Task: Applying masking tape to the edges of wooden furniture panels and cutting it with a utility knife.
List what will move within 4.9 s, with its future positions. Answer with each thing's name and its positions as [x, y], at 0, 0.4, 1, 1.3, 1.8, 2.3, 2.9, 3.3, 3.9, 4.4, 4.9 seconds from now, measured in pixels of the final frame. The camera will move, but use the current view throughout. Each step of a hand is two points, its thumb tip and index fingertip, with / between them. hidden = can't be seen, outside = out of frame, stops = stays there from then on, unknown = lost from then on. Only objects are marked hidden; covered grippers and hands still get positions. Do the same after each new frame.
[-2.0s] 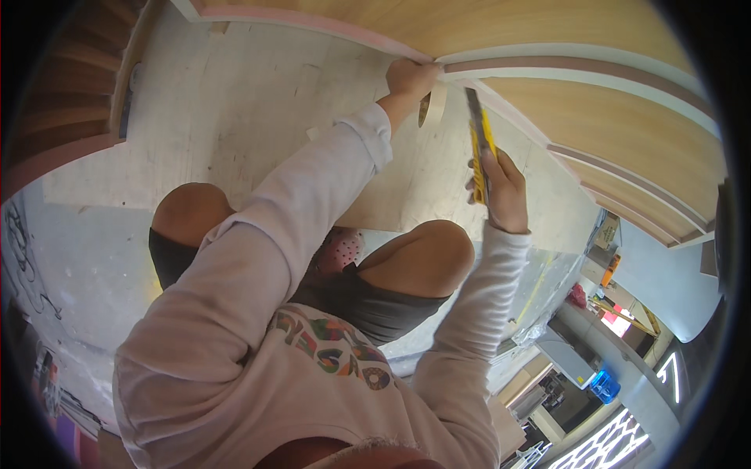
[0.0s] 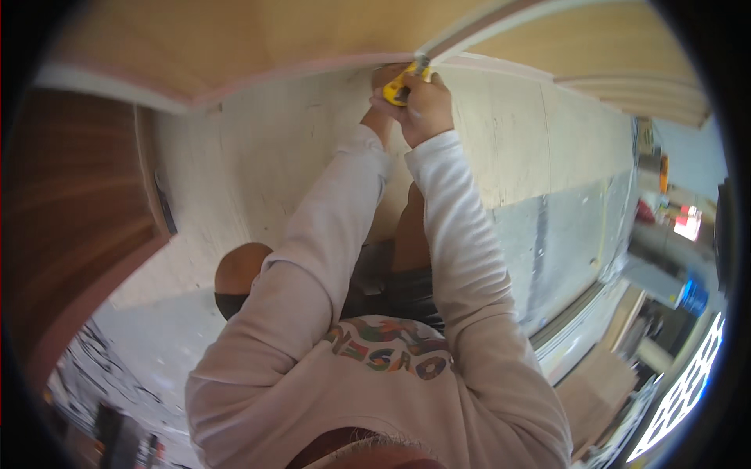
yellow utility knife: [405, 83] [400, 80] [407, 76] [397, 75] [398, 72] [395, 73] [479, 112] [510, 130] stops
roll of masking tape: hidden hidden hidden hidden hidden hidden [397, 89] [375, 90] [382, 111] [372, 113] [373, 96]
left hand: [419, 66]/[422, 65] [362, 88]/[368, 66] [351, 63]/[366, 56] [355, 64]/[369, 58] [358, 61]/[371, 53] [359, 57]/[375, 51] [398, 64]/[395, 62] [398, 34]/[430, 15] [391, 47]/[419, 24] [379, 44]/[411, 18] [388, 47]/[419, 25]
right hand: [412, 73]/[409, 69] [394, 73]/[396, 69] [391, 61]/[386, 63] [386, 60]/[383, 62] [387, 59]/[382, 65] [387, 61]/[377, 66] [417, 80]/[429, 74] [387, 61]/[391, 61] [394, 80]/[386, 79] [380, 78]/[377, 82] [384, 65]/[383, 71]

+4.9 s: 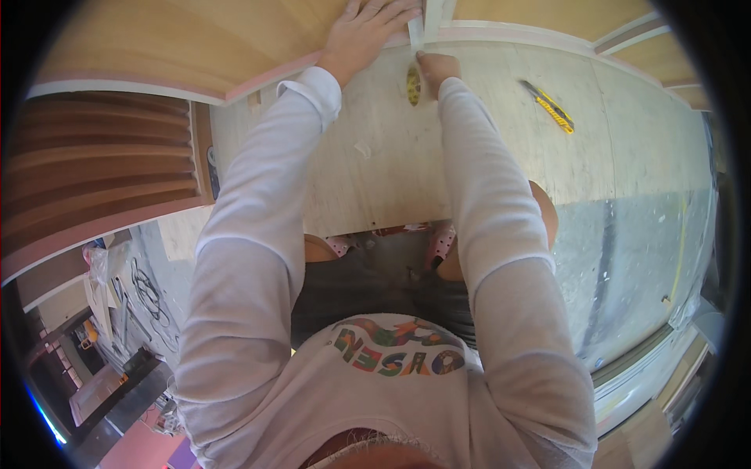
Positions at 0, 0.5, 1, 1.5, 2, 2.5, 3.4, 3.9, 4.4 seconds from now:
yellow utility knife: [550, 108] [550, 108] [550, 108] [550, 108] [550, 108] [550, 108] [550, 108] [516, 124] [422, 71]
roll of masking tape: [415, 86] [423, 87] [421, 83] [421, 86] [422, 88] [420, 81] [426, 71] [423, 70] [444, 71]
left hand: [392, 29]/[415, 3] [394, 31]/[419, 11] [394, 33]/[418, 16] [396, 34]/[420, 19] [396, 36]/[419, 19] [399, 37]/[411, 25] [392, 57]/[412, 32] [415, 65]/[408, 41] [440, 49]/[430, 50]
right hand: [420, 53]/[424, 60] [422, 44]/[430, 56] [422, 44]/[427, 53] [421, 46]/[421, 57] [417, 50]/[418, 60] [410, 45]/[418, 49] [544, 85]/[554, 71] [527, 125]/[526, 120] [446, 76]/[465, 59]

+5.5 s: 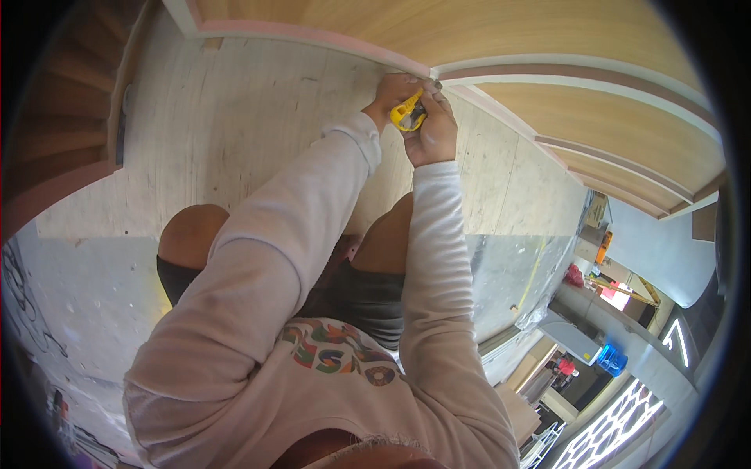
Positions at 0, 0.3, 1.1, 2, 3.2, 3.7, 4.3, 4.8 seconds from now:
yellow utility knife: [411, 109] [419, 108] [417, 90] [409, 75] [400, 71] [423, 126] [551, 238] [546, 236]
roll of masking tape: hidden hidden hidden hidden [415, 113] [403, 108] [408, 120] [393, 108]
left hand: [429, 82]/[430, 80] [430, 81]/[426, 88] [412, 80]/[416, 80] [401, 89]/[406, 90] [399, 82]/[406, 86] [390, 88]/[399, 95] [427, 110]/[418, 102] [413, 91]/[406, 83]
right hand: [426, 92]/[418, 81] [435, 90]/[428, 80] [425, 79]/[423, 73] [418, 72]/[416, 70] [400, 61]/[397, 59] [370, 106]/[363, 93] [444, 199]/[438, 192] [442, 192]/[438, 185]

